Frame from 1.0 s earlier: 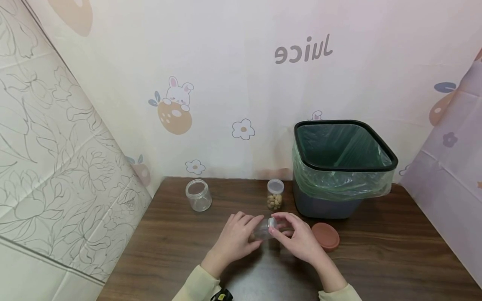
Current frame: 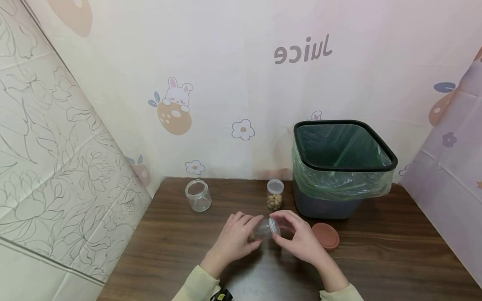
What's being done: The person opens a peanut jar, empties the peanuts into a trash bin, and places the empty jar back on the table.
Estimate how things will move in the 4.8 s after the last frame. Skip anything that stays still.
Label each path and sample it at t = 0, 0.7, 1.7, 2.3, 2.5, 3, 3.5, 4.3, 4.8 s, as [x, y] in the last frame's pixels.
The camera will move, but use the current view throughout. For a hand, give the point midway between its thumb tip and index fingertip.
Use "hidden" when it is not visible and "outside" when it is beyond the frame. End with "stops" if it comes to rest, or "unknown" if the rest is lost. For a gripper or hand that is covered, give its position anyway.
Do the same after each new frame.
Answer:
small clear round lid: [274, 226] [278, 225] [293, 232] [293, 235] stops
right hand: [280, 227] [283, 225] [295, 234] [294, 237] [294, 237] [294, 239] [297, 231] [382, 208] [405, 159]

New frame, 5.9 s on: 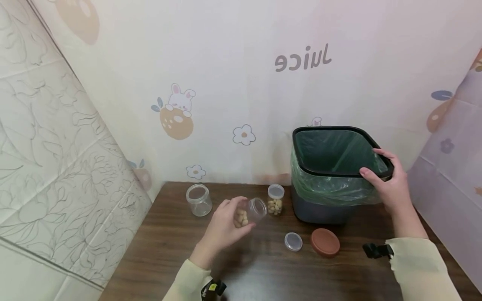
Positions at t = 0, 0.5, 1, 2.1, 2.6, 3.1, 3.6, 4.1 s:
small clear plastic peanut jar: [250, 212] [250, 162] [280, 138] [318, 144] [321, 146] [322, 148] stops
left hand: [258, 213] [262, 163] [288, 138] [320, 137] [324, 141] [329, 143] [331, 144] [333, 145]

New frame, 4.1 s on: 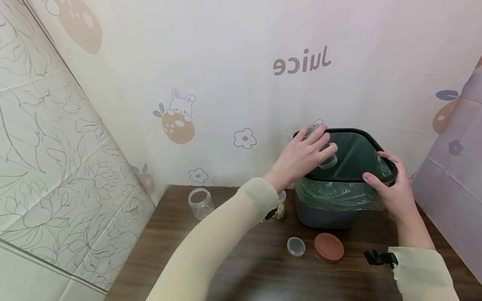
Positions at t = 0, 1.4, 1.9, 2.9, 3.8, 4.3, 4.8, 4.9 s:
small clear plastic peanut jar: [322, 153] [318, 148] [315, 146] [302, 139] [250, 165] [240, 188] [238, 195] [237, 195]
left hand: [334, 148] [332, 147] [328, 146] [304, 138] [257, 165] [248, 191] [245, 197] [245, 197]

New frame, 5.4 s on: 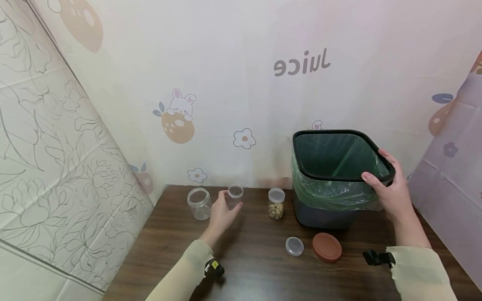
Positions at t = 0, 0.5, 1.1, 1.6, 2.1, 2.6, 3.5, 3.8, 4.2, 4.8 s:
small clear plastic peanut jar: [276, 205] [276, 205] [276, 205] [276, 205] [276, 205] [276, 205] [275, 204] [276, 203] [271, 207] [253, 216]
small clear round lid: [276, 195] [276, 195] [276, 195] [276, 195] [276, 195] [276, 195] [276, 195] [276, 195] [273, 200] [252, 206]
left hand: [242, 199] [242, 200] [240, 203] [234, 208] [255, 211] [272, 198] [285, 201] [287, 201] [283, 206] [265, 214]

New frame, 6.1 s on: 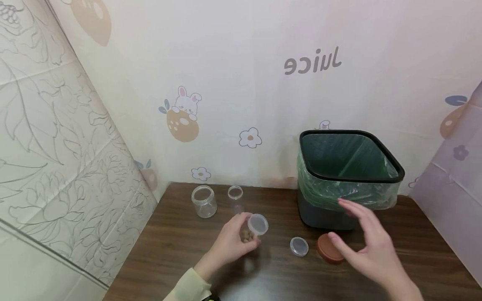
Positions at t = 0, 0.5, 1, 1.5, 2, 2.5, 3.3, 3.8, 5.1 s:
small clear plastic peanut jar: [252, 232] [260, 237] [263, 239] [264, 241] stops
small clear round lid: [258, 224] [268, 233] [273, 235] [274, 237] [278, 238] [279, 237] [283, 236] stops
left hand: [265, 233] [272, 239] [275, 239] [276, 240] stops
right hand: [343, 219] [299, 226] [287, 229] [285, 231] [283, 235] [283, 236] [287, 233] stops

